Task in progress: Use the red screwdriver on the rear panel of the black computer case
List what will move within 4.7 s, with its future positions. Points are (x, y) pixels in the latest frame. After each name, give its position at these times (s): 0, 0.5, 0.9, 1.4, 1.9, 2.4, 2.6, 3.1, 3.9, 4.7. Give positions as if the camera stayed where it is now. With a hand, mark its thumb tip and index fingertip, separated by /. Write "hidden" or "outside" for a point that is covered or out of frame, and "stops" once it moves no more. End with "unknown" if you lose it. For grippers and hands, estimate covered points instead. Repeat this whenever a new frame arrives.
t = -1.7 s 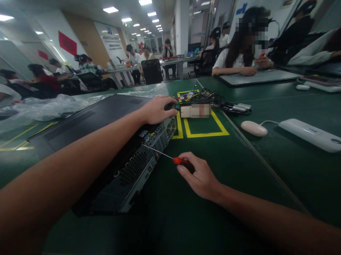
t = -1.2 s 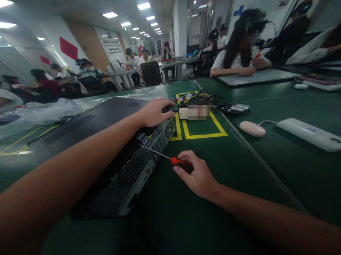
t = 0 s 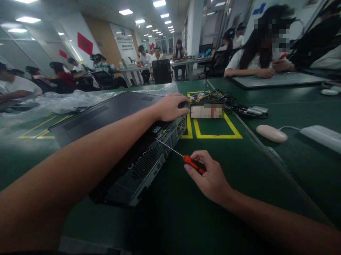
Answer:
left hand: (189, 111)/(190, 106) (189, 111)/(191, 106) (189, 111)/(190, 106) (190, 112)/(191, 107) (190, 113)/(190, 106) (192, 116)/(191, 103) (195, 116)/(191, 107) (193, 113)/(193, 106) (194, 117)/(195, 105) (193, 119)/(194, 103)

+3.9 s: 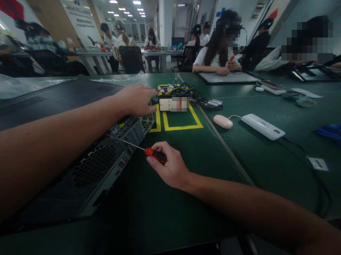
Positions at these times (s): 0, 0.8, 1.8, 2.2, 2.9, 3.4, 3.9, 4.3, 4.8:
left hand: (157, 106)/(160, 94) (156, 109)/(158, 92) (156, 109)/(160, 97) (156, 108)/(158, 98) stops

